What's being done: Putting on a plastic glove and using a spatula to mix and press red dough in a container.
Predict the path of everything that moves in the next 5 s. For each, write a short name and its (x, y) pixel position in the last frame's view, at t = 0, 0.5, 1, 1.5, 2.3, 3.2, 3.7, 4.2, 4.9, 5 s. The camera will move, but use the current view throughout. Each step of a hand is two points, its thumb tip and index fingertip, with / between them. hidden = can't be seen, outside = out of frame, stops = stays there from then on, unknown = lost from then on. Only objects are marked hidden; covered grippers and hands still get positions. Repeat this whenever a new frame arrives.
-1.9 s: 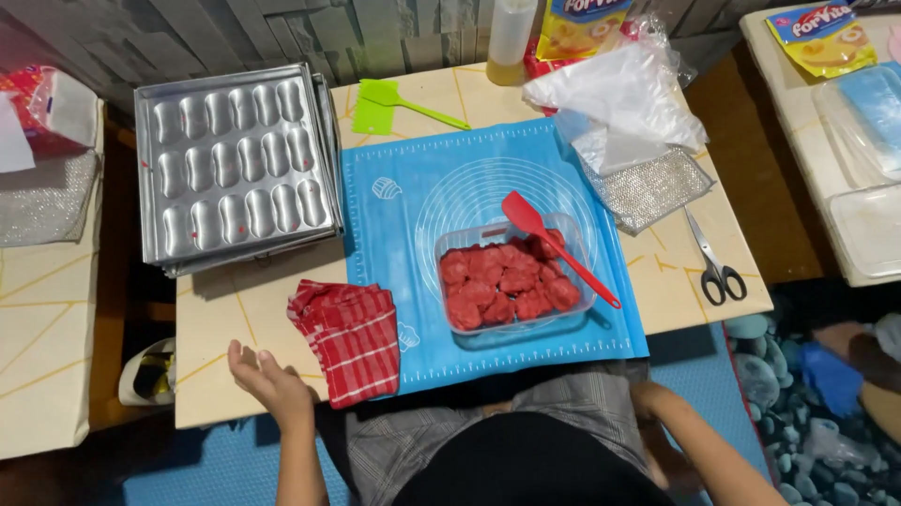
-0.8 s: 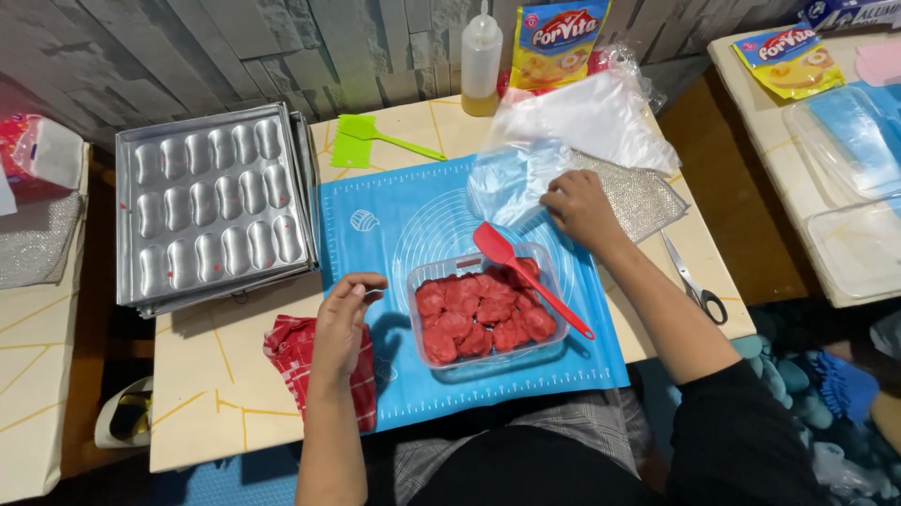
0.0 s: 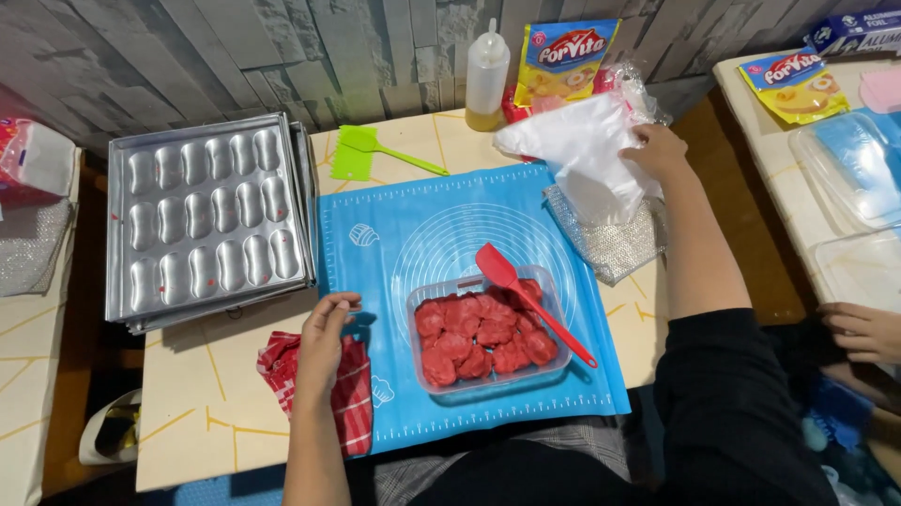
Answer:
red spatula: (527, 298) (527, 298) (527, 298) (527, 298) (526, 307) (509, 336) (532, 424) stops
clear plastic glove: hidden hidden hidden hidden (439, 491) (293, 316) (404, 305) (419, 311) (441, 309) (447, 325)
left hand: (342, 303)/(356, 297) (286, 377)/(260, 374) (378, 490)/(348, 471) (412, 467)/(386, 479) (397, 474)/(427, 463) (274, 333)/(276, 304) (460, 339)/(467, 333) (501, 353)/(476, 336) (480, 344)/(471, 353) (479, 362)/(474, 377)
right hand: (621, 147)/(635, 126) (602, 241)/(598, 235) (617, 276)/(607, 269) (611, 282)/(600, 275) (542, 329)/(552, 302) (537, 267)/(540, 251) (488, 295)/(489, 312) (488, 319)/(502, 312) (486, 314)/(498, 309) (485, 312)/(502, 307)

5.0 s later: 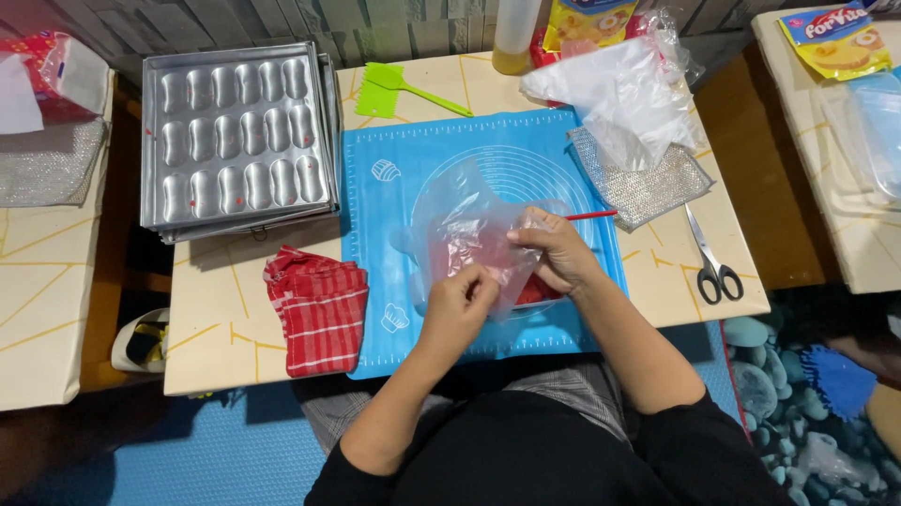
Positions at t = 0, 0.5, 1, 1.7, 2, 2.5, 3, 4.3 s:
red dough: (524, 285) (524, 285) (524, 285) (524, 285) (524, 285) (524, 285) (524, 285) (477, 289)
clear plastic glove: (469, 229) (463, 227) (476, 228) (508, 195) (494, 198) (535, 214) (554, 227) (497, 261)
left hand: (495, 278)/(490, 292) (517, 256)/(502, 253) (468, 234)/(467, 240) (534, 287)/(522, 270) (526, 259)/(525, 246) (549, 294)/(552, 298) (576, 335)/(581, 334) (426, 239)/(431, 220)
right hand: (503, 233)/(520, 229) (501, 219)/(515, 236) (516, 244)/(539, 237) (570, 198)/(524, 194) (528, 225)/(508, 186) (599, 196)/(538, 151) (566, 169)/(526, 137) (421, 275)/(412, 256)

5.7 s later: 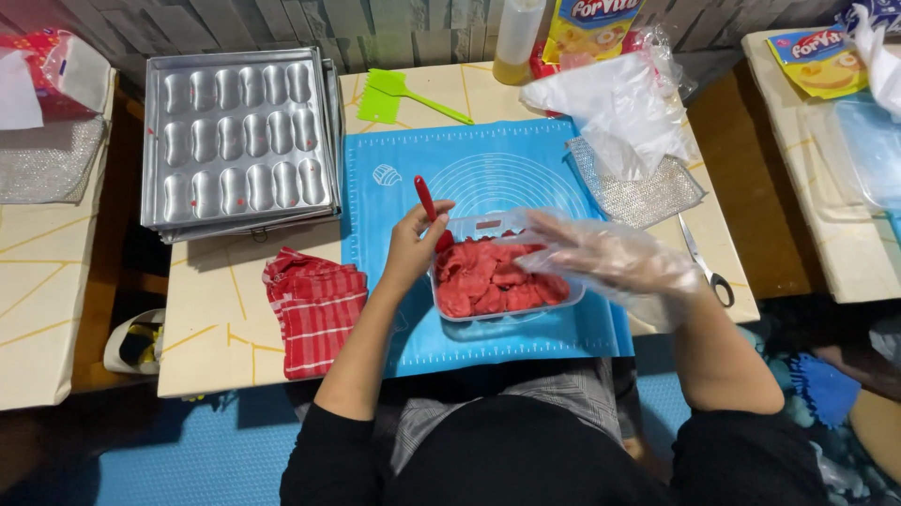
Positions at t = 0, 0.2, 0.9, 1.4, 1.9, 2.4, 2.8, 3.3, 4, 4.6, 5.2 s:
red dough: (496, 278) (487, 276) (489, 276) (486, 288) (480, 276) (474, 285) (482, 281) (474, 283) (522, 250) (523, 247) (484, 278)
clear plastic glove: (605, 257) (556, 262) (547, 247) (516, 264) (553, 258) (515, 261) (526, 250) (509, 258) (487, 266) (489, 271) (489, 257)
right hand: (563, 287)/(548, 279) (501, 286)/(494, 273) (513, 272)/(517, 264) (462, 291)/(455, 267) (482, 287)/(492, 266) (486, 294)/(478, 252) (469, 277)/(461, 253) (493, 277)/(479, 245) (434, 281)/(455, 262) (439, 276)/(452, 258) (451, 264)/(458, 263)

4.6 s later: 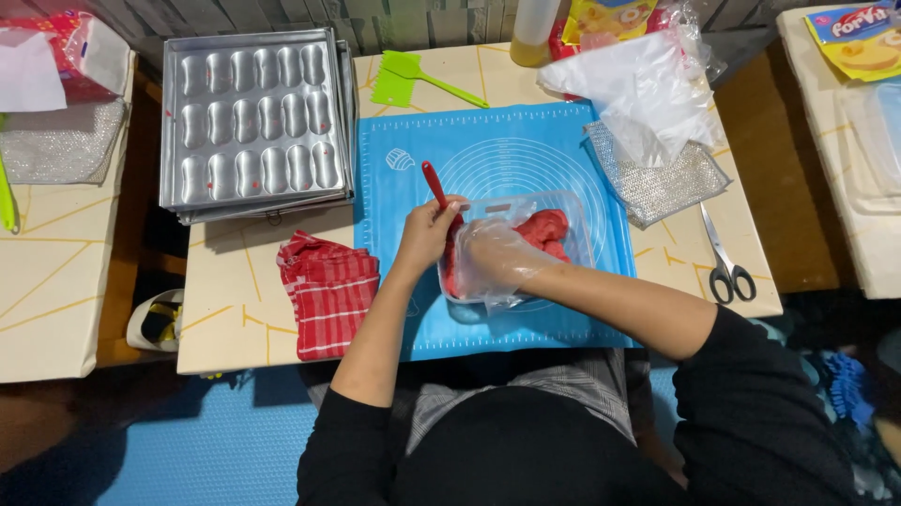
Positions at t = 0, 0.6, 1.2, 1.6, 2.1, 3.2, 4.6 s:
red dough: (535, 236) (495, 267) (499, 268) (504, 263) (498, 260) (500, 260) (488, 278)
clear plastic glove: (500, 260) (501, 246) (533, 230) (597, 231) (581, 240) (603, 269) (526, 267)
left hand: (459, 205)/(469, 200) (451, 205)/(464, 198) (455, 208)/(466, 203) (452, 218)/(450, 199) (562, 316)/(526, 303) (573, 325)/(574, 317) (449, 213)/(459, 204)
right hand: (450, 263)/(463, 245) (462, 252)/(470, 251) (505, 257)/(513, 269) (564, 258)/(541, 221) (536, 224)/(526, 214) (543, 228)/(518, 207) (458, 259)/(450, 254)

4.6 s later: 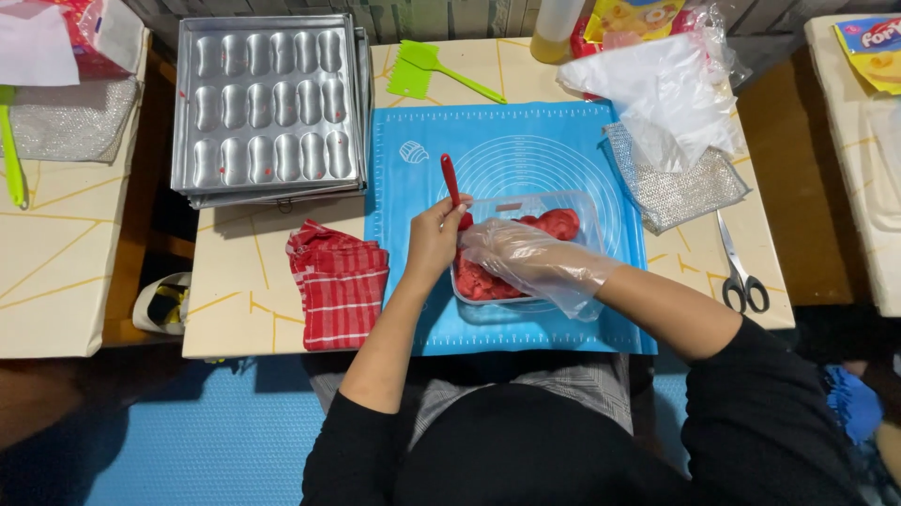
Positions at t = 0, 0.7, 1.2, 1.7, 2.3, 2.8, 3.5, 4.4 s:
red dough: (498, 274) (495, 267) (500, 270) (505, 272) (528, 273) (525, 245) (526, 258) (512, 267)
clear plastic glove: (538, 264) (552, 255) (513, 242) (533, 239) (558, 243) (601, 256) (565, 214) (543, 234)
right hand: (469, 253)/(461, 248) (483, 254)/(500, 266) (469, 253)/(487, 255) (480, 271)/(496, 265) (482, 258)/(507, 260) (536, 288)/(543, 270) (500, 243)/(505, 234) (488, 258)/(490, 259)

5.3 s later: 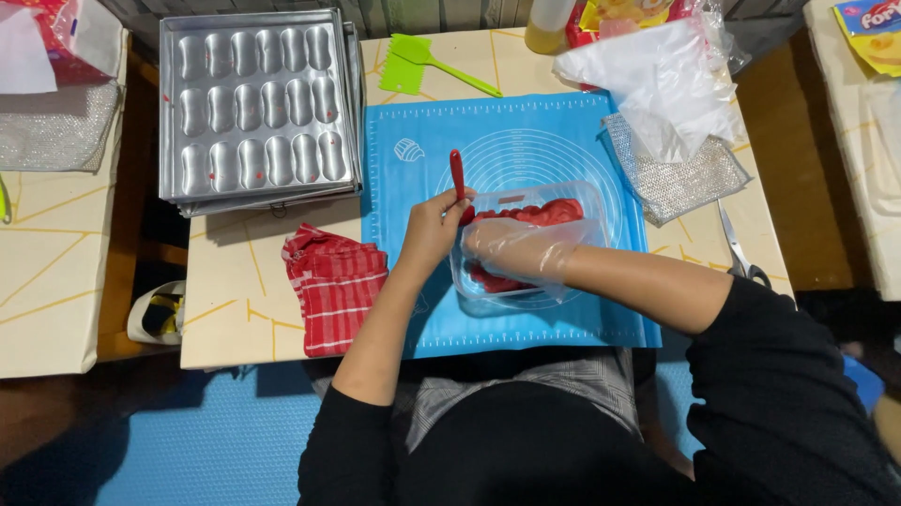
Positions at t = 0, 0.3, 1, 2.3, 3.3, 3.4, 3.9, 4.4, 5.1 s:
red spatula: (460, 186) (458, 183) (457, 176) (454, 179) (451, 180) (450, 178) (439, 174) (440, 167) (441, 175)
clear plastic container: (529, 249) (527, 247) (534, 242) (529, 245) (526, 244) (525, 241) (519, 236) stops
red dough: (524, 242) (513, 259) (505, 253) (512, 264) (503, 264) (510, 261) (512, 232) (502, 243) (507, 237)
clear plastic glove: (518, 252) (557, 240) (539, 227) (546, 232) (515, 231) (530, 233) (515, 240) (506, 231) (519, 243)
left hand: (465, 201)/(473, 192) (466, 200)/(473, 191) (464, 193)/(474, 183) (462, 196)/(469, 187) (457, 195)/(467, 187) (458, 195)/(467, 187) (449, 189)/(458, 181) stops
right hand: (481, 260)/(485, 258) (510, 289)/(502, 264) (488, 223)/(480, 219) (491, 259)/(480, 250) (478, 270)/(480, 258) (490, 279)/(492, 263) (464, 237)/(469, 233) (449, 244)/(463, 247) (477, 260)/(481, 267)

